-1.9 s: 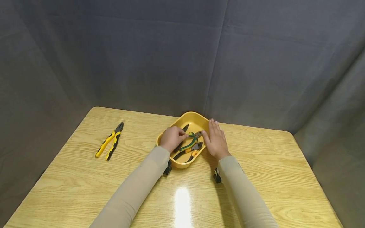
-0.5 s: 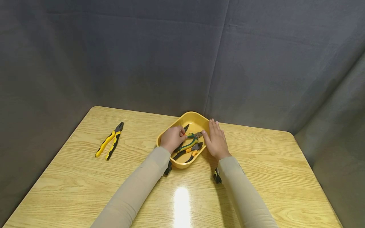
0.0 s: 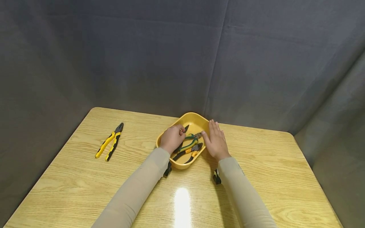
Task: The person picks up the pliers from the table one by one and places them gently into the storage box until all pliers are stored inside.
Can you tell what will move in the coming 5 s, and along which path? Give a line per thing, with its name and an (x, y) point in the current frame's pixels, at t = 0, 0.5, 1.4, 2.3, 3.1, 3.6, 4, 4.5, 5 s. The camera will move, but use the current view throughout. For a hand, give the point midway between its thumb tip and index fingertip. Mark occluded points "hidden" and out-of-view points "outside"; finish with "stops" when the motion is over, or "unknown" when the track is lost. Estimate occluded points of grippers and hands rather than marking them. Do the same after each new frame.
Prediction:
left hand: (186, 132) (185, 128) (180, 119) (163, 115) (148, 120) (138, 122) (127, 124) (117, 123) (109, 124)

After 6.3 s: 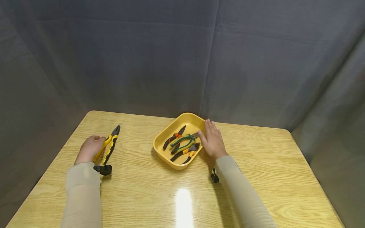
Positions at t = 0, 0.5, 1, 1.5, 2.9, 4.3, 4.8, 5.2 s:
left hand: (106, 136) (109, 144) (109, 144) (109, 144) (111, 145) (116, 144) stops

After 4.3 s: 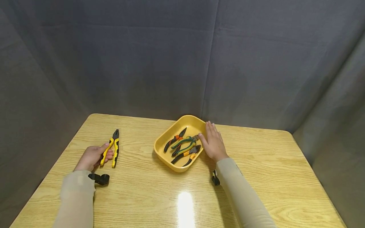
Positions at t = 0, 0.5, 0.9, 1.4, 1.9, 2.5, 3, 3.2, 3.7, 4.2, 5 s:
yellow and black pliers: (112, 146) (113, 146) (113, 147) (113, 146) (114, 145) (117, 143) (120, 141) (123, 142) (130, 141) (130, 137) (139, 136)
left hand: (117, 146) (116, 146) (116, 146) (116, 146) (118, 145) (120, 142) (123, 140) (126, 141) (132, 140) (132, 138) (141, 136)

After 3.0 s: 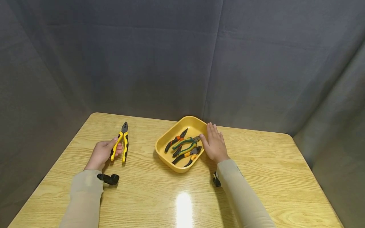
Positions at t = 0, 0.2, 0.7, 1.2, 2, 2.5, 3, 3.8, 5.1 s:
yellow and black pliers: (121, 141) (124, 141) (131, 140) (132, 137) (141, 136) (148, 136) (153, 135) (166, 134) (181, 136)
left hand: (124, 140) (127, 140) (133, 140) (134, 137) (142, 136) (149, 136) (155, 135) (166, 134) (181, 134)

